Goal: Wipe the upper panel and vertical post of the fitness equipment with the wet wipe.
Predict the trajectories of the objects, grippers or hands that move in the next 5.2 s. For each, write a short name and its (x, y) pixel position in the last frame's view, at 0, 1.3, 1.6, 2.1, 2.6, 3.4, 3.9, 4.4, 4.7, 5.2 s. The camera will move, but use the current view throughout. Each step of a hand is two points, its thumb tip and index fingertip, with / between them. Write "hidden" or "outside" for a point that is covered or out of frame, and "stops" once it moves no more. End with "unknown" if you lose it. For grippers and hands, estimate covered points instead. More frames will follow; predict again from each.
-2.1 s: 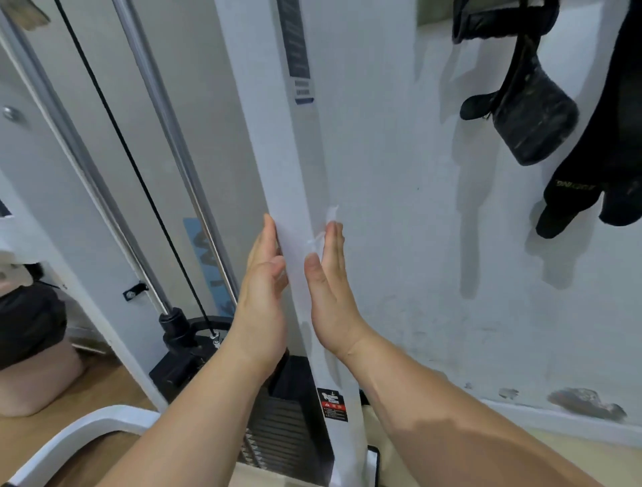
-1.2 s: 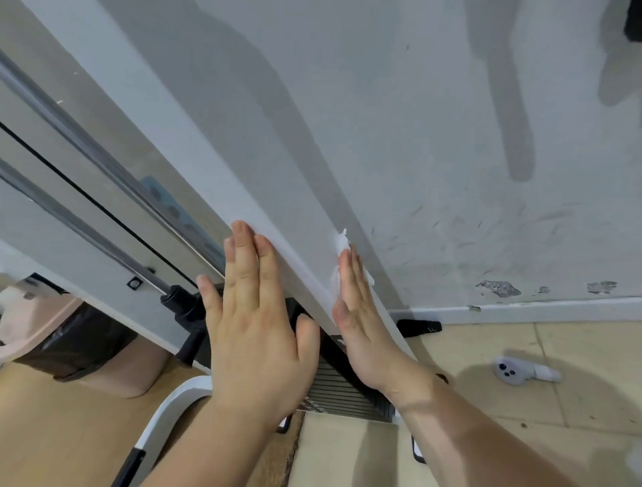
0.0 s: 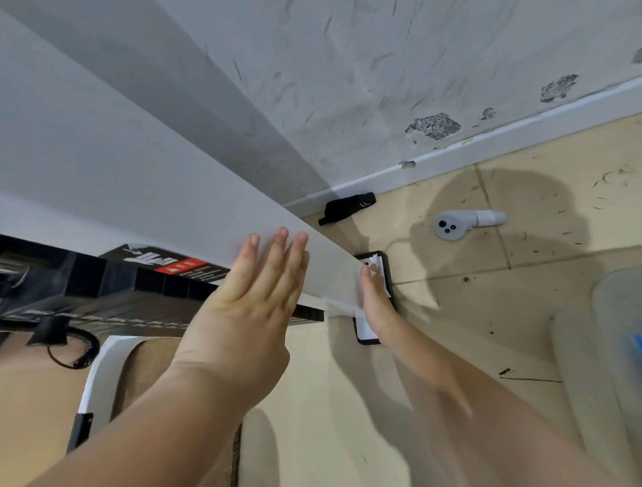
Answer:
white wet wipe: (373, 267) (346, 254) (321, 266) (245, 315) outside hidden outside (295, 299) (288, 271) (361, 319)
left hand: (290, 314)/(311, 247) (294, 331)/(315, 254) (270, 327)/(295, 255) (226, 358)/(175, 279) (151, 361)/(94, 285) (134, 367)/(117, 277) (209, 351)/(136, 288) (248, 341)/(179, 298) (244, 336)/(179, 298) (243, 353)/(200, 300)
right hand: (363, 265)/(372, 261) (324, 257)/(342, 246) (300, 308)/(318, 260) (218, 366)/(244, 261) (91, 333)/outside outside (140, 334)/outside (347, 333)/(286, 305) (333, 315)/(276, 289) (390, 345)/(357, 326)

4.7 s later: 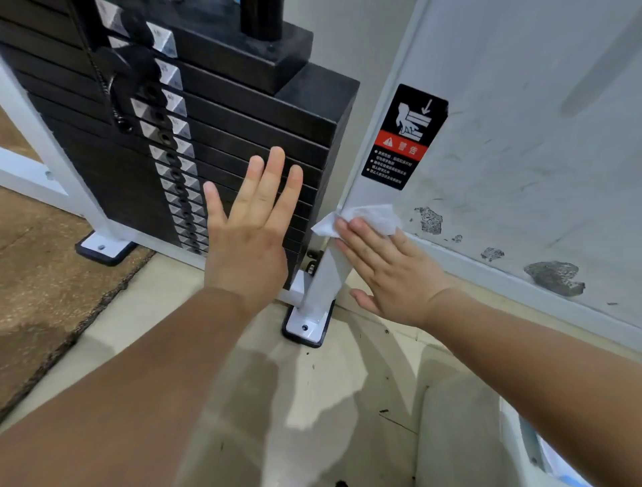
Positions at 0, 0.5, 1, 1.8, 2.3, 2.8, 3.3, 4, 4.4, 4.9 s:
white wet wipe: (356, 222) (309, 311) (303, 305) (347, 189) outside hidden hidden hidden hidden hidden
left hand: (261, 246)/(293, 164) (242, 259)/(281, 182) (240, 260)/(282, 181) (270, 252)/(282, 173) (446, 78)/outside unknown
right hand: (352, 280)/(341, 227) (322, 345)/(301, 315) (328, 336)/(297, 314) (369, 255)/(334, 208) (483, 5)/outside unknown

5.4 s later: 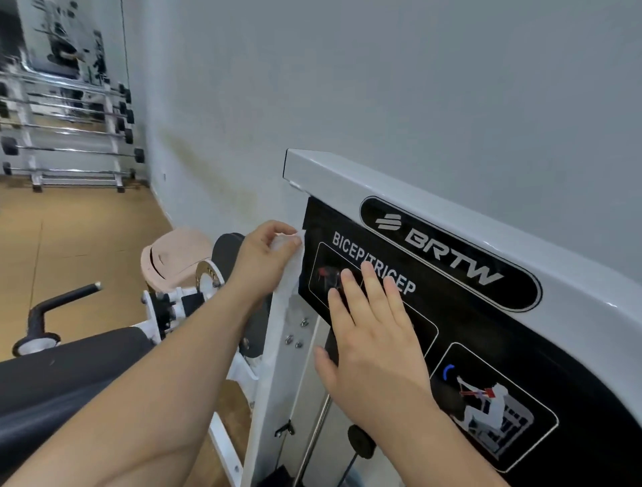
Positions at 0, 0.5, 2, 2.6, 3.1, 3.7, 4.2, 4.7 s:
white wet wipe: (287, 244) (305, 234) (288, 219) (287, 226) (289, 247) (287, 239) (273, 298) (265, 339)
left hand: (296, 235)/(295, 236) (296, 226)/(298, 219) (322, 252)/(298, 212) (312, 255)/(297, 219) (314, 275)/(299, 239) (310, 265)/(296, 230) (295, 323)/(284, 289) (310, 376)/(283, 333)
right hand: (318, 348)/(341, 296) (327, 307)/(341, 252) (329, 299)/(341, 250) (327, 300)/(340, 247) (325, 304)/(339, 252) (317, 315)/(332, 266) (301, 340)/(317, 284) (267, 342)/(270, 301)

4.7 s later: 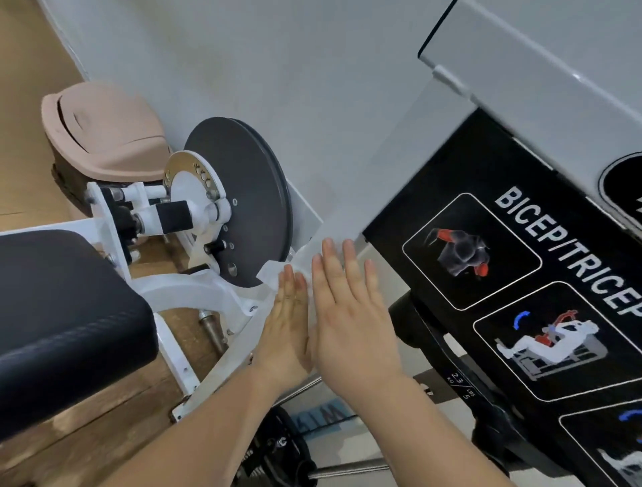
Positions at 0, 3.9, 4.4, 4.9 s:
white wet wipe: (279, 279) hidden (224, 361) (198, 390)

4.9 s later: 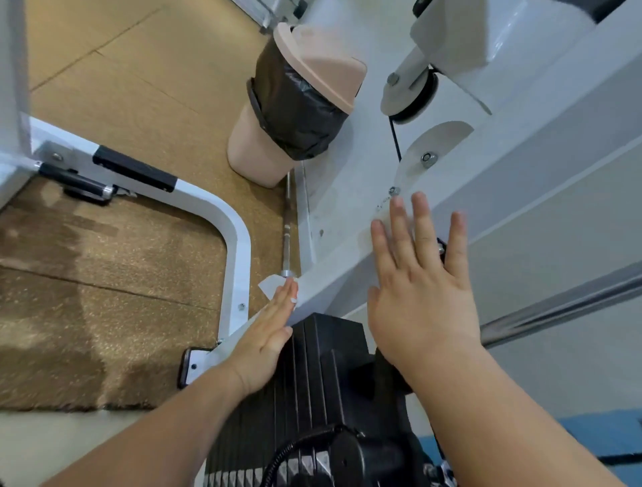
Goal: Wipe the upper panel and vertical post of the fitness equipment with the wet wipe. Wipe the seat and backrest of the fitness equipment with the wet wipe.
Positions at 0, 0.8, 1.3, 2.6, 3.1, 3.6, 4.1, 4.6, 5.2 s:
white wet wipe: (278, 289) (247, 337) (217, 349) (246, 325) (306, 268) (260, 188) hidden hidden hidden
left hand: (286, 323)/(295, 285) (249, 332)/(258, 320) (215, 344)/(221, 343) (254, 338)/(253, 315) (331, 273)/(329, 270) (279, 215)/(278, 145) unknown
right hand: (376, 270)/(386, 206) (268, 346)/(268, 302) (268, 355)/(258, 320) (272, 331)/(270, 286) (324, 256)/(301, 201) (299, 204)/(303, 200) unknown

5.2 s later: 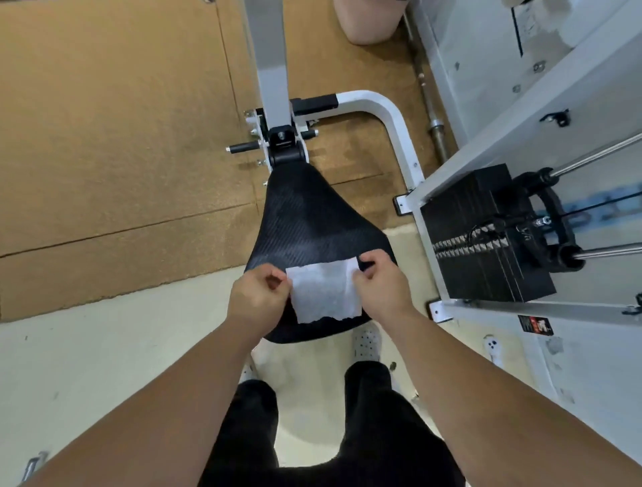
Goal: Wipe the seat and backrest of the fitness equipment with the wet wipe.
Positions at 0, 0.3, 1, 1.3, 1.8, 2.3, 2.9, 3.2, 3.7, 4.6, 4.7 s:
white wet wipe: (324, 290) (312, 286) (306, 209) (348, 293) (304, 212) (311, 221) (314, 260) (287, 193) (287, 204) (294, 309) (327, 287)
left hand: (287, 280)/(287, 282) (252, 261)/(246, 254) (261, 259)/(246, 250) (262, 259)/(250, 253) (260, 259)/(250, 251) (262, 259)/(250, 250) (260, 261)/(250, 252) (256, 261)/(244, 249) (210, 282)/(230, 269) (231, 300)/(240, 292) (248, 285)/(250, 278)
right hand: (358, 272)/(359, 263) (302, 296)/(314, 264) (290, 218)/(292, 184) (332, 314)/(334, 274) (298, 213)/(293, 182) (299, 227)/(297, 190) (309, 282)/(288, 249) (267, 201)/(265, 166) (273, 210)/(270, 173) (287, 334)/(275, 296) (312, 301)/(308, 264)

